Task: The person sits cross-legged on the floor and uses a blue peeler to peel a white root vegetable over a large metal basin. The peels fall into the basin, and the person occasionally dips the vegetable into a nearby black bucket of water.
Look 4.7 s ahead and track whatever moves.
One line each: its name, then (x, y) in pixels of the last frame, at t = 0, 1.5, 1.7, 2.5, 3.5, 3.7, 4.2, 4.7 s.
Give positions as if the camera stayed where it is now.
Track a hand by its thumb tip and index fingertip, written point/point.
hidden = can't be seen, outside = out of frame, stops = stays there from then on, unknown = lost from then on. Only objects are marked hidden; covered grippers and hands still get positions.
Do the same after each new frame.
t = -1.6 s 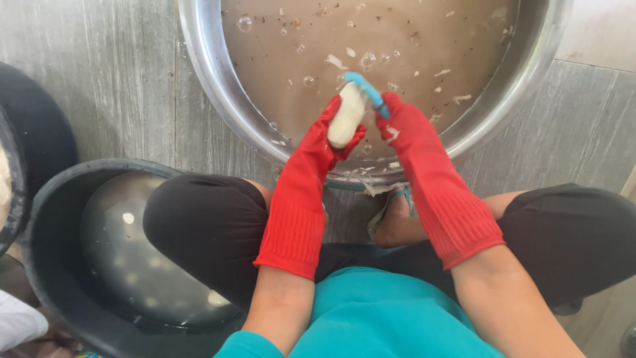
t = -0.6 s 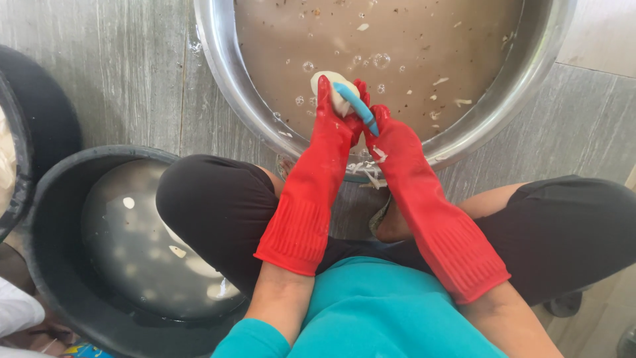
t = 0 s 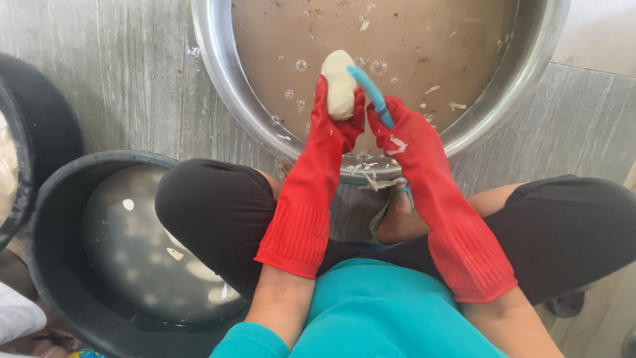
peeled white root vegetable: (339, 85) (340, 103) (325, 114) (357, 106) (339, 101) (341, 100) (352, 122) (355, 93)
blue peeler: (373, 94) (402, 76) (392, 97) (399, 85) (357, 102) (390, 87) (382, 58) (362, 111)
left hand: (315, 75)/(345, 85) (340, 96)/(337, 100) (341, 120)/(317, 118) (358, 115)/(340, 100) (349, 113)/(328, 90) (348, 117)/(327, 87) (371, 88)/(384, 104) (338, 74)/(359, 73)
right hand: (372, 119)/(375, 114) (397, 94)/(407, 95) (386, 114)/(397, 103) (381, 82)/(378, 72) (364, 119)/(371, 122) (372, 101)/(370, 99) (370, 82)/(355, 74) (387, 142)/(385, 144)

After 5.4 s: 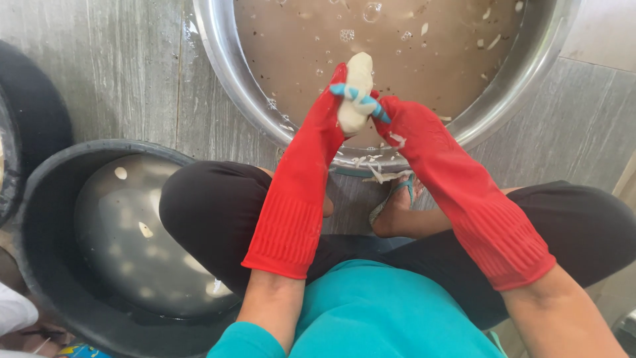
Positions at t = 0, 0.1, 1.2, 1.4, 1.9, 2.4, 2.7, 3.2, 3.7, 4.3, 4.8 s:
peeled white root vegetable: (356, 92) (358, 97) (334, 101) (333, 114) (365, 102) (359, 107) (346, 101) (348, 94) (353, 97) (356, 100) (346, 104)
blue peeler: (363, 101) (370, 89) (399, 78) (401, 102) (393, 74) (400, 69) (391, 92) (361, 100) (370, 89) (403, 71) (396, 85)
left hand: (340, 73)/(350, 81) (355, 79)/(353, 83) (341, 95)/(323, 90) (345, 123)/(318, 105) (355, 113)/(352, 97) (371, 128)/(354, 109) (352, 103)/(346, 103) (324, 85)/(345, 94) (342, 82)/(345, 93) (345, 87)/(347, 98) (356, 116)/(338, 107)
right hand: (379, 118)/(382, 119) (382, 115)/(381, 115) (388, 102)/(396, 101) (409, 103)/(401, 118) (366, 74)/(363, 68) (401, 81)/(399, 79) (387, 119)/(384, 105) (367, 127)/(367, 121) (381, 110)/(387, 113) (402, 97)/(401, 101) (380, 86)/(374, 85)

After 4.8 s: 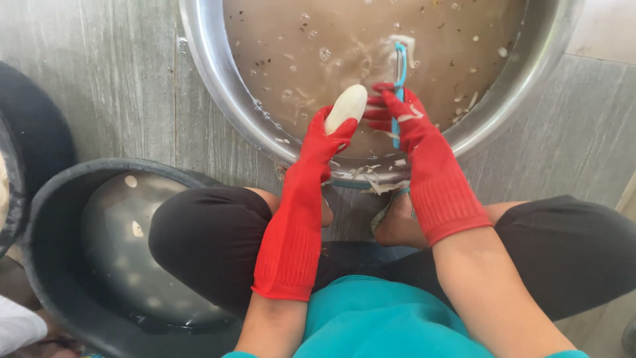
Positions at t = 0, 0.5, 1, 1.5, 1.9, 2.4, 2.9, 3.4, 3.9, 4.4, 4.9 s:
peeled white root vegetable: (346, 109) (369, 118) (348, 119) (360, 116) (370, 110) (367, 103) (363, 110) (366, 92) (363, 100) (347, 82) (342, 72)
blue peeler: (399, 89) (403, 80) (398, 81) (373, 105) (414, 90) (393, 70) (397, 75) (406, 79) (417, 75) (419, 80) (419, 73)
left hand: (356, 123)/(339, 112) (370, 152)/(359, 125) (340, 133)/(329, 107) (335, 112)/(341, 122) (368, 131)/(353, 96) (378, 127)/(361, 98) (363, 135)/(355, 99) (390, 120)/(361, 80) (346, 75)/(376, 79) (351, 72)/(351, 66) (335, 61)/(333, 55)
right hand: (382, 91)/(376, 88) (383, 81)/(374, 79) (388, 99)/(386, 98) (388, 136)/(388, 137) (397, 89)/(387, 89) (388, 100)/(388, 104) (402, 112)/(401, 115) (405, 110)/(405, 122) (416, 119)/(403, 91) (413, 106)/(406, 104) (408, 94)/(404, 92)

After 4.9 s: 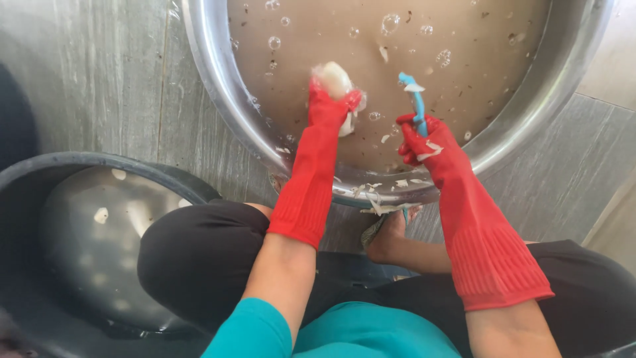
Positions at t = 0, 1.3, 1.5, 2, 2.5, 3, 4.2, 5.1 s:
peeled white root vegetable: (338, 92) (384, 142) (367, 132) (363, 130) (368, 129) (368, 132) (345, 124) (370, 161)
blue peeler: (417, 104) (432, 104) (424, 91) (383, 126) (396, 123) (398, 126) (377, 113) (422, 130)
left hand: (331, 80)/(330, 73) (382, 171)/(382, 147) (365, 156)/(366, 127) (365, 149)/(365, 115) (368, 144)/(369, 118) (370, 143)/(365, 114) (367, 145)/(345, 117) (357, 120)/(383, 153)
right hand: (405, 125)/(401, 121) (396, 96)/(393, 95) (407, 118)/(408, 123) (390, 159)/(392, 162) (402, 160)/(401, 168) (403, 161)/(400, 174) (377, 141)/(372, 137) (402, 126)/(387, 117)

